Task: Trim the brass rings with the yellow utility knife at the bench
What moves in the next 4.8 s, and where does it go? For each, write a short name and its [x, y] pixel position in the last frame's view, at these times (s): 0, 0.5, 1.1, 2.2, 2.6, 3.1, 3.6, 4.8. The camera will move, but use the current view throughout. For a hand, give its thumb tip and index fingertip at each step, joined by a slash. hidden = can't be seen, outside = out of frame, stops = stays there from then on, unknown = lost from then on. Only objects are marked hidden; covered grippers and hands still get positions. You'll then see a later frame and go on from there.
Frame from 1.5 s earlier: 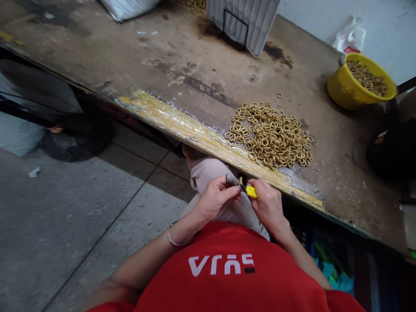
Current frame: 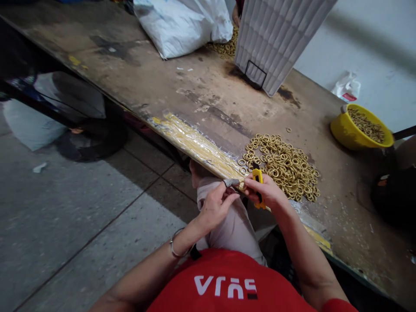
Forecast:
yellow utility knife: [258, 184] [262, 195] [267, 191] [259, 193] [248, 200] [255, 171] [241, 163] [259, 176]
brass ring: [242, 185] [245, 197] [255, 220] hidden hidden hidden hidden hidden
brass ring: hidden hidden hidden [240, 192] [244, 197] [254, 214] hidden hidden
left hand: [237, 194]/[237, 187] [244, 203]/[242, 205] [253, 222]/[249, 227] [242, 197]/[241, 197] [244, 201]/[241, 206] [252, 221]/[245, 229] [243, 194]/[239, 198] [257, 228]/[250, 233]
right hand: [243, 179]/[245, 187] [248, 192]/[252, 204] [271, 198]/[267, 199] [244, 188]/[243, 193] [251, 201]/[247, 200] [259, 175]/[255, 172] [245, 166]/[241, 164] [262, 179]/[259, 178]

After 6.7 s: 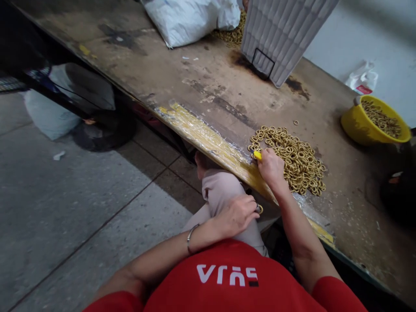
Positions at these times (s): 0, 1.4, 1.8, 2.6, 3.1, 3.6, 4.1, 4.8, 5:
yellow utility knife: [257, 155] [258, 193] [253, 193] [269, 196] [267, 201] [266, 204] [256, 205] [267, 180] [264, 179]
brass ring: hidden hidden hidden [247, 194] [247, 201] [247, 202] [250, 199] [259, 220] hidden
left hand: [258, 213]/[254, 216] [251, 191]/[247, 192] [249, 191]/[246, 195] [245, 206]/[244, 201] [248, 202]/[243, 204] [248, 206]/[245, 209] [249, 207]/[247, 210] [261, 228]/[254, 223] [255, 209]/[247, 211]
right hand: [263, 157]/[262, 158] [258, 192]/[251, 189] [257, 191]/[253, 191] [252, 195]/[249, 195] [248, 206]/[250, 209] [255, 202]/[251, 202] [258, 203]/[253, 202] [270, 183]/[268, 183] [269, 183]/[267, 183]

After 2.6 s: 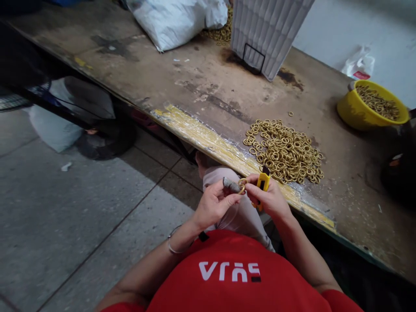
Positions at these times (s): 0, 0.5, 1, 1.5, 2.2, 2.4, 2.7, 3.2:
yellow utility knife: [263, 185] [261, 189] [261, 193] [253, 196] [264, 172] [261, 172] [264, 183] [257, 194]
brass ring: [242, 185] [242, 191] [243, 191] [246, 189] [258, 211] hidden hidden hidden
left hand: [241, 196]/[240, 191] [243, 192]/[238, 195] [243, 195]/[241, 199] [245, 196]/[243, 200] [260, 218]/[253, 213] [253, 200]/[245, 203] [248, 181]/[249, 182] [252, 192]/[248, 195]
right hand: [246, 184]/[244, 186] [243, 194]/[245, 198] [250, 191]/[246, 192] [255, 194]/[250, 193] [267, 175]/[265, 175] [266, 174]/[264, 175] [256, 181]/[254, 188] [261, 196]/[252, 191]

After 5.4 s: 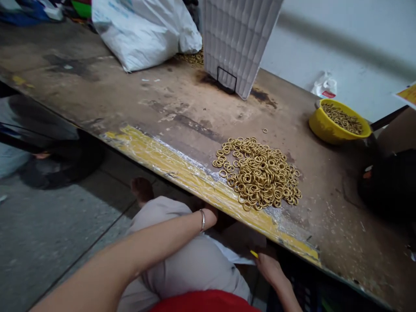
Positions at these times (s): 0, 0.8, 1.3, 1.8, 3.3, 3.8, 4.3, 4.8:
yellow utility knife: [254, 254] [263, 227] [254, 222] [233, 228] [226, 185] [213, 212] [239, 177] [221, 163]
brass ring: hidden [248, 216] [232, 217] [219, 220] hidden hidden hidden hidden
brass ring: hidden hidden hidden hidden [201, 190] [194, 207] [208, 232] hidden
right hand: [256, 258]/[253, 255] [251, 220]/[246, 215] [237, 218]/[237, 222] [231, 224]/[222, 221] [207, 185]/[213, 195] [213, 207]/[209, 211] [239, 180]/[237, 181] [225, 165]/[225, 168]

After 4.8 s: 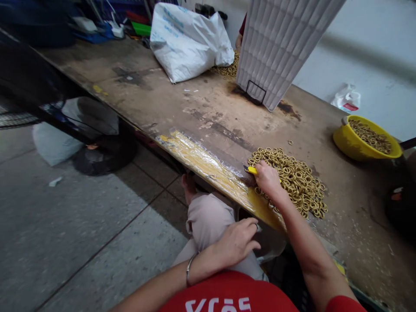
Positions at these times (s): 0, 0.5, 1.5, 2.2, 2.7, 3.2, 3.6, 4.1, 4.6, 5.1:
yellow utility knife: [252, 170] [257, 199] [264, 186] [259, 205] [248, 217] [255, 174] [250, 168] [264, 207] [261, 214] [247, 220]
brass ring: hidden [240, 200] [256, 237] hidden hidden hidden hidden hidden hidden hidden
brass ring: hidden hidden hidden [242, 207] [241, 213] [255, 232] hidden hidden hidden hidden
brass ring: hidden hidden hidden hidden hidden hidden hidden [243, 210] [241, 219] [237, 214]
left hand: [257, 240]/[255, 237] [242, 206]/[239, 204] [253, 243]/[248, 248] [245, 213]/[244, 212] [243, 220]/[239, 224] [253, 240]/[247, 247] [260, 243]/[256, 239] [237, 214]/[234, 216] [242, 225]/[237, 225] [240, 223]/[237, 225]
right hand: [257, 172]/[255, 174] [241, 200]/[243, 212] [267, 189]/[264, 188] [244, 204]/[244, 206] [253, 216]/[246, 215] [260, 178]/[258, 177] [253, 171]/[253, 173] [246, 206]/[245, 209] [243, 216]/[240, 214] [247, 216]/[238, 213]

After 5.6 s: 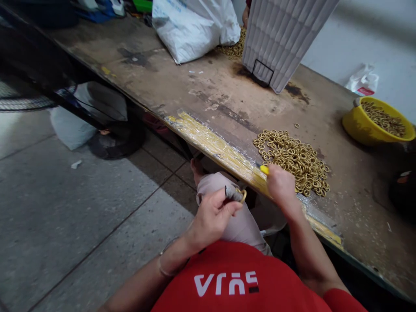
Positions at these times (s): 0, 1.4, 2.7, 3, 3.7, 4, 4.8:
yellow utility knife: [265, 170] [252, 197] [265, 148] [272, 151] [254, 181] [246, 189] [258, 153]
brass ring: hidden hidden hidden [255, 159] [236, 180] [238, 183] [257, 213]
left hand: [238, 199]/[235, 208] [240, 197]/[238, 199] [250, 205]/[248, 206] [242, 183]/[241, 183] [236, 184]/[236, 186] [238, 189]/[238, 189] [255, 221]/[253, 220]
right hand: [268, 175]/[264, 179] [256, 196]/[246, 193] [267, 152]/[266, 152] [255, 157]/[255, 156] [247, 182]/[243, 184] [251, 188]/[244, 188] [259, 156]/[262, 156]

